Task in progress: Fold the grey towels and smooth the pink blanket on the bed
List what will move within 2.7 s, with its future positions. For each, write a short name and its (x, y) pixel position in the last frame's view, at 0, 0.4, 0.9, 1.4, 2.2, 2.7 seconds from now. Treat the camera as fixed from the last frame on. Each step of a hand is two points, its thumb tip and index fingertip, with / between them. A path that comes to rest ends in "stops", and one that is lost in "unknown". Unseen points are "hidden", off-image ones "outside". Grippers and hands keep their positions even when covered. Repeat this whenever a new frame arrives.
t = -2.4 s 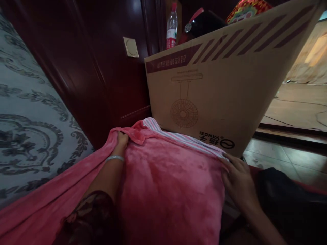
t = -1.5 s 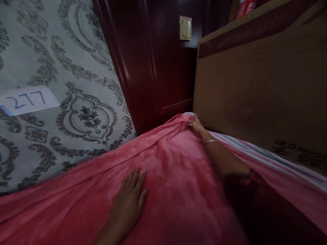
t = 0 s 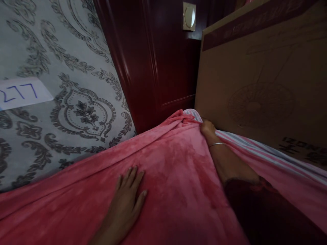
pink fleece blanket: (158, 191) (158, 193) (160, 194) (156, 197) (124, 207) (104, 230)
left hand: (142, 189)/(144, 172) (146, 189)/(144, 173) (148, 189)/(147, 171) (150, 189)/(150, 173) outside unknown
right hand: (201, 124)/(201, 124) (198, 125)/(200, 126) (218, 134)/(219, 134) (229, 134)/(230, 140) (266, 148)/(261, 149) (312, 182)/(309, 181)

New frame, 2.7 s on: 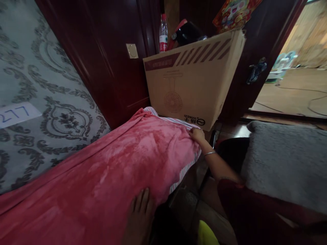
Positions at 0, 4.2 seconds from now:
pink fleece blanket: (102, 184) (115, 199)
right hand: (188, 132)/(190, 132) outside

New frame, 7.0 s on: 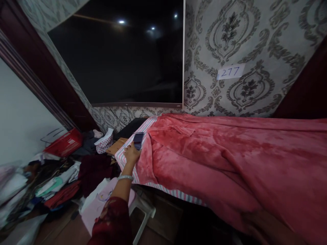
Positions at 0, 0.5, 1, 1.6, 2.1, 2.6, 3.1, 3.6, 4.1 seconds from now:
pink fleece blanket: (243, 163) (243, 163) (243, 163) (250, 163) (253, 165) (255, 166) (245, 165) (234, 160) (235, 163)
dark smartphone: (138, 140) (131, 141) (129, 139) stops
left hand: (141, 148)/(132, 143) (132, 147)/(123, 142) (130, 144)/(126, 139) (139, 142)/(136, 139) unknown

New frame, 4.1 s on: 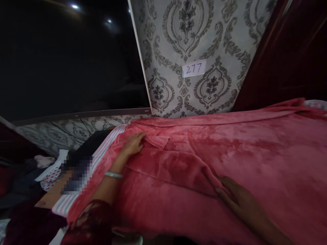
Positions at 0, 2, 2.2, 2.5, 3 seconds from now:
pink fleece blanket: (215, 167) (234, 188) (239, 186) (226, 185) (208, 168)
left hand: (140, 145)/(144, 134) (73, 210)/(70, 210) (86, 194)/(79, 193) (102, 167)/(98, 166) (121, 140)/(118, 142)
right hand: (218, 189)/(211, 179) outside (241, 198)/(227, 192) (235, 174)/(224, 171) (232, 172)/(225, 171)

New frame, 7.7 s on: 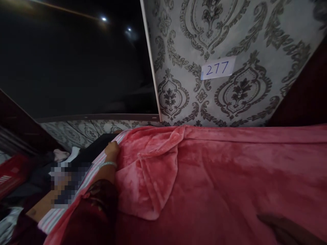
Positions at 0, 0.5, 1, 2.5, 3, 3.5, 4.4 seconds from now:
pink fleece blanket: (215, 187) (224, 199) (233, 212) (210, 181) (219, 193) (229, 207) (229, 207)
left hand: (118, 146)/(117, 146) (151, 157)/(148, 156) (142, 137)/(138, 127) (144, 127)/(138, 119) unknown

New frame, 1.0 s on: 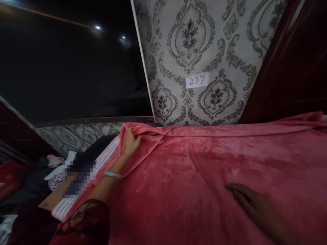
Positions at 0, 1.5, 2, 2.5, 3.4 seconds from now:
pink fleece blanket: (207, 184) (196, 169) (202, 177) (209, 187) (209, 187)
left hand: (140, 136)/(136, 128) (141, 129)/(136, 122) unknown

